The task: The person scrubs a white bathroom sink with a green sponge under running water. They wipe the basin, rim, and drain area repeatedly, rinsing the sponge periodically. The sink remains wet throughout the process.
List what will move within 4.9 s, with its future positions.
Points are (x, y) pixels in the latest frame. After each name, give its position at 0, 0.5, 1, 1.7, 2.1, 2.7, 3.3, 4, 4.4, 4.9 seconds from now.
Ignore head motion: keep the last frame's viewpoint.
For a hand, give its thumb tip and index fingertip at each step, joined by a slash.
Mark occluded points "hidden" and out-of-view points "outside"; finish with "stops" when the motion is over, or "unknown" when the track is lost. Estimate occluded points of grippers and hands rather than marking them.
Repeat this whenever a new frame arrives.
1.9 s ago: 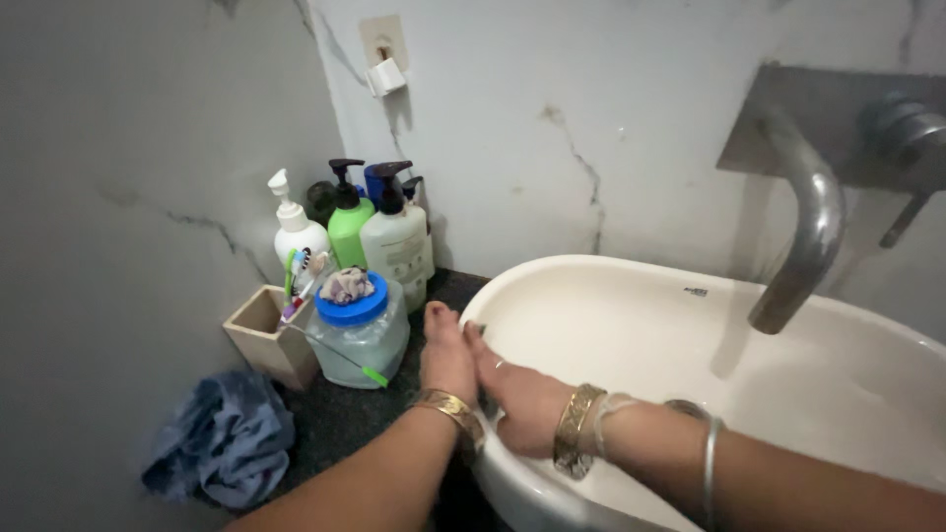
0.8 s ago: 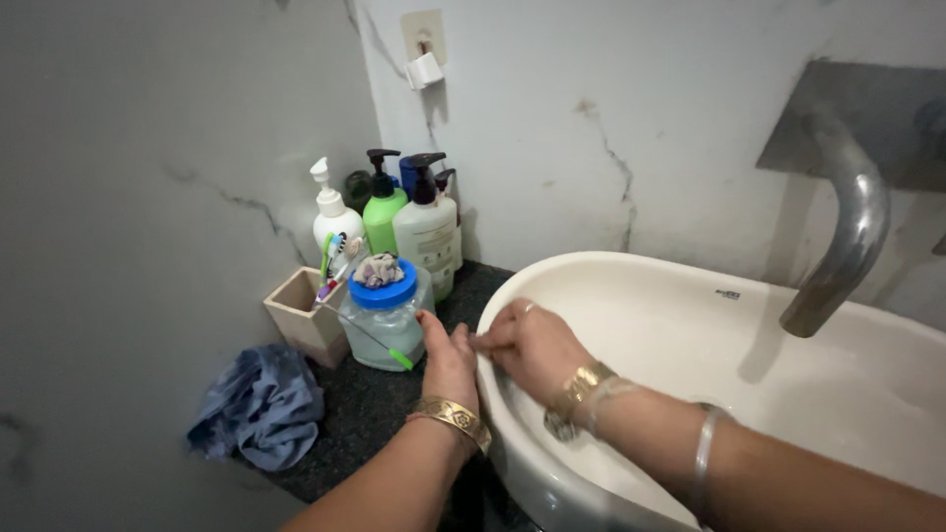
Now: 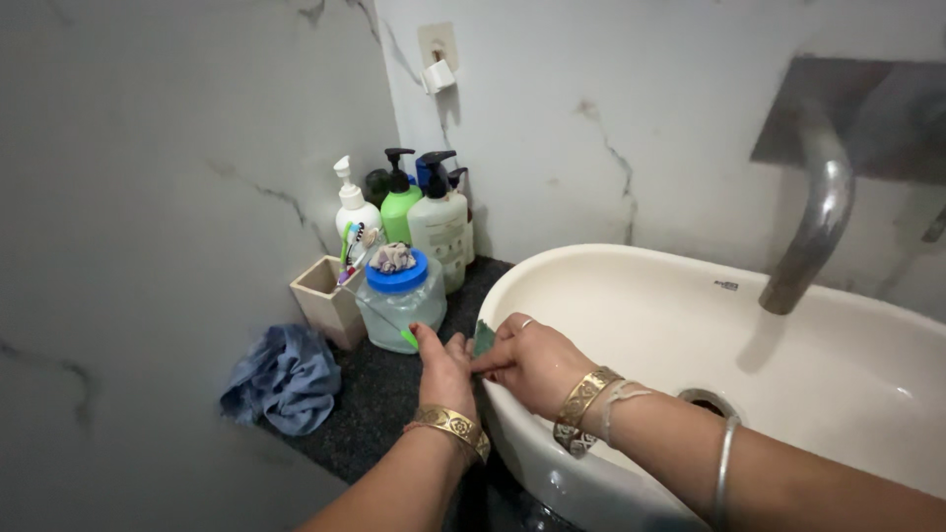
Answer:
green scouring sponge: (482, 340) (511, 382) (519, 408) (602, 466) (638, 489) outside outside outside outside outside
left hand: (414, 323)/(467, 332) (443, 344)/(510, 354) (517, 404)/(502, 365) (553, 411)/(533, 360) (600, 443)/(570, 432) (703, 494)/(660, 451) (754, 524)/(674, 483) outside outside/(751, 508) outside/(761, 515)
right hand: (489, 377)/(472, 368) (530, 424)/(505, 409) (540, 460)/(526, 443) (627, 501)/(620, 473) outside/(667, 503) outside outside outside outside outside

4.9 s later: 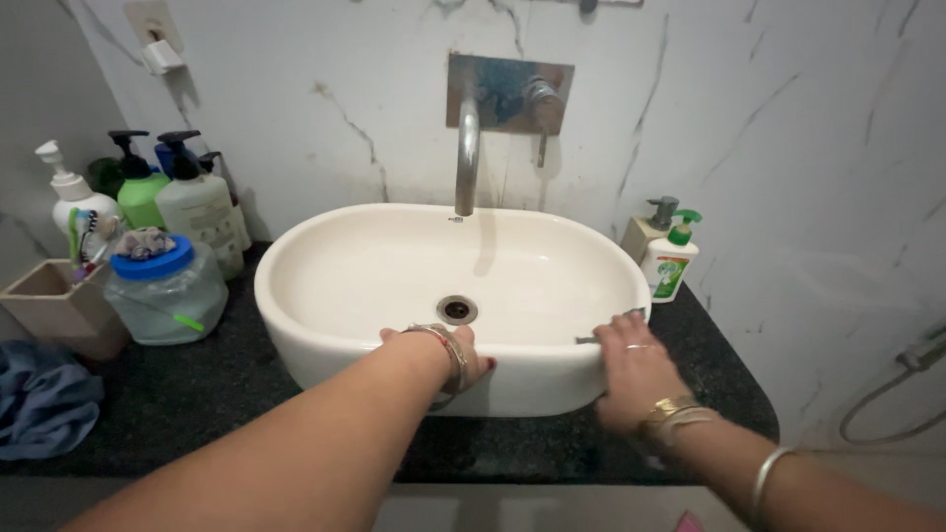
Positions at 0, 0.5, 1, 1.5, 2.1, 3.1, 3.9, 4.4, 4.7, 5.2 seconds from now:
green scouring sponge: (603, 334) (604, 334) (566, 343) (502, 356) (508, 360) (579, 371) (556, 381) (542, 387) (531, 376) (462, 398)
left hand: (491, 361)/(458, 340) (491, 360)/(458, 342) (488, 362)/(456, 353) (489, 359)/(459, 346) (483, 359)/(464, 348) (477, 360)/(465, 351) (414, 388)/(433, 333) (365, 382)/(391, 338) (362, 394)/(388, 336) (350, 396)/(394, 331)
right hand: (611, 392)/(594, 327) (626, 386)/(602, 325) (599, 392)/(574, 338) (558, 409)/(525, 337) (553, 404)/(523, 339) (542, 395)/(593, 363) (535, 398)/(549, 380) (466, 373)/(501, 364) (459, 372)/(497, 362) (454, 373)/(476, 366)

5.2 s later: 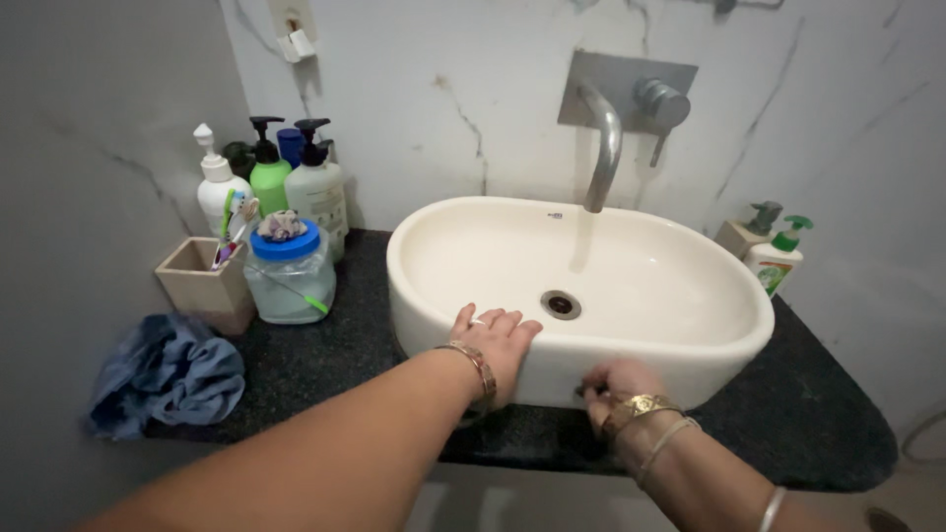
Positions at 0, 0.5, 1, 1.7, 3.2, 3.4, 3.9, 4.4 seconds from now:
green scouring sponge: (591, 389) (623, 366) (525, 326) (575, 342) (436, 346) (448, 356) (422, 337) (418, 322)
left hand: (499, 381)/(533, 321) (507, 381)/(529, 321) (462, 355)/(463, 301) (609, 341)/(548, 323) (463, 337)/(445, 355) (467, 333)/(435, 361) (438, 317)/(413, 342) (432, 299)/(413, 325)
right hand: (585, 364)/(603, 359) (568, 417)/(629, 349) (559, 408)/(510, 338) (611, 333)/(598, 278) (611, 324)/(622, 348) (595, 331)/(604, 354) (573, 328)/(558, 342) (572, 331)/(568, 342)

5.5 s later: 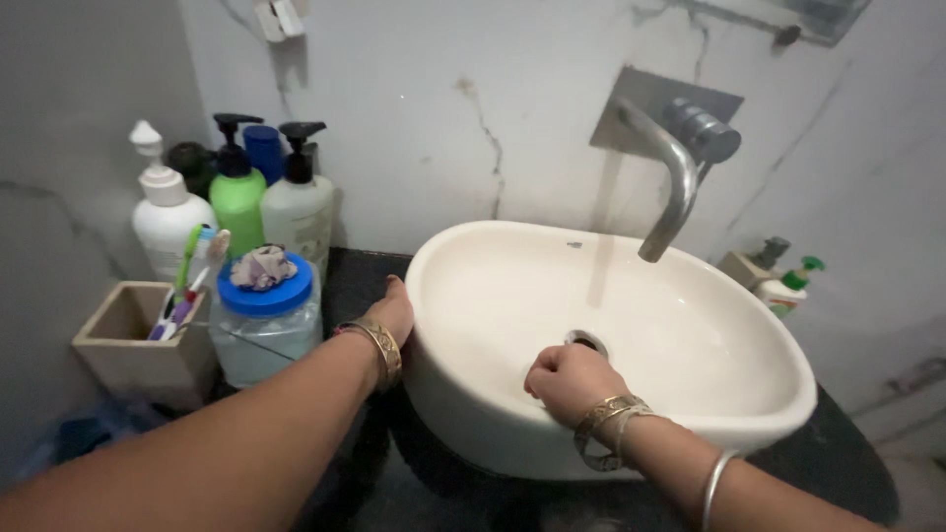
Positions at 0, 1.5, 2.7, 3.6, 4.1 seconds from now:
left hand: (393, 280)/(402, 311) (369, 277)/(396, 311) (371, 218)/(410, 261) (375, 256)/(402, 285) (433, 282)/(413, 245)

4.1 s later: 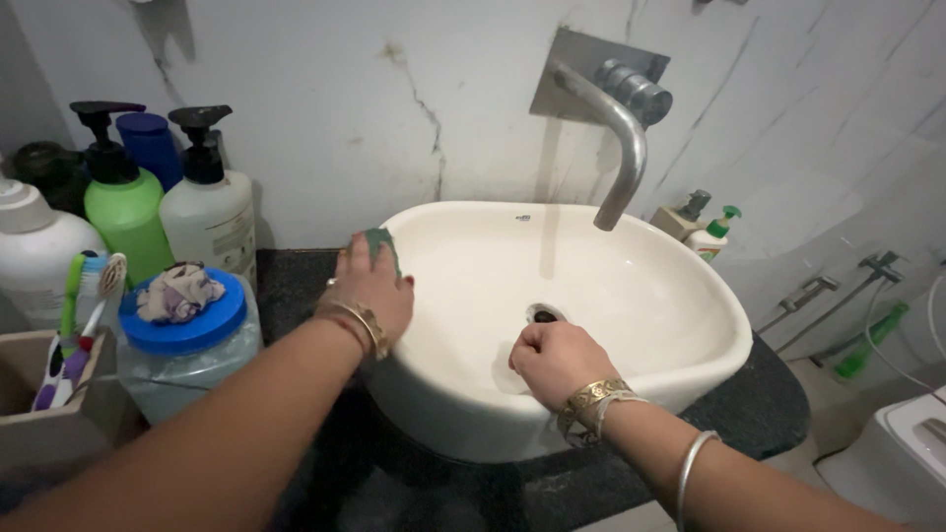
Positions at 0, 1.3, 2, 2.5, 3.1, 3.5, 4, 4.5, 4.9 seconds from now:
green scouring sponge: (380, 247) hidden hidden hidden (513, 442) (582, 409) (425, 409) (570, 395) (617, 466)
left hand: (407, 278)/(378, 239) (363, 277)/(346, 283) (333, 233)/(364, 281) (316, 300)/(382, 333) (405, 365)/(484, 371) (464, 313)/(519, 394) (389, 299)/(384, 298) (461, 387)/(449, 393) (514, 398)/(491, 402)
right hand: (521, 355)/(518, 370) (513, 367)/(509, 380) (521, 363)/(516, 375) (518, 356)/(511, 367) (560, 430)/(542, 391) (597, 424)/(587, 379) (437, 398)/(439, 362) (603, 435)/(596, 373) (645, 455)/(658, 465)

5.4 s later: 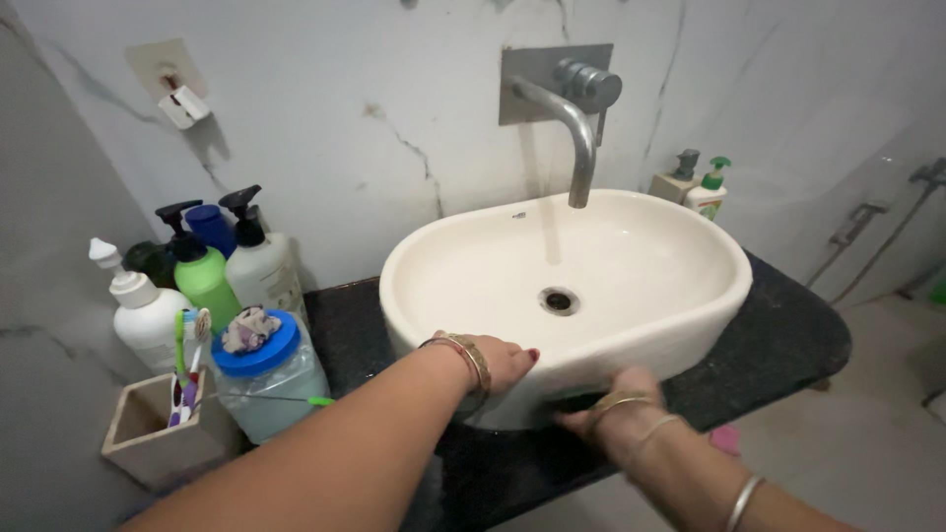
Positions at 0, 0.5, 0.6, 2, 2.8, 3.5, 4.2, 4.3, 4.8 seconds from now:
green scouring sponge: (573, 403) (539, 406) (554, 397) hidden (726, 318) (723, 245) (713, 250) (707, 258) (647, 201)
left hand: (532, 354)/(522, 363) (537, 343)/(526, 358) (535, 342)/(523, 360) (615, 318)/(592, 346) (669, 318)/(659, 316) (727, 270)/(695, 269) (703, 264)/(685, 260) (695, 263)/(676, 257) (691, 224)/(657, 233)
right hand: (617, 378)/(603, 381) (585, 362)/(572, 374) (602, 348)/(586, 357) (707, 320)/(680, 320) (721, 312)/(704, 311) (761, 224)/(708, 241) (725, 231)/(684, 246) (718, 239)/(681, 255) (665, 193)/(635, 205)

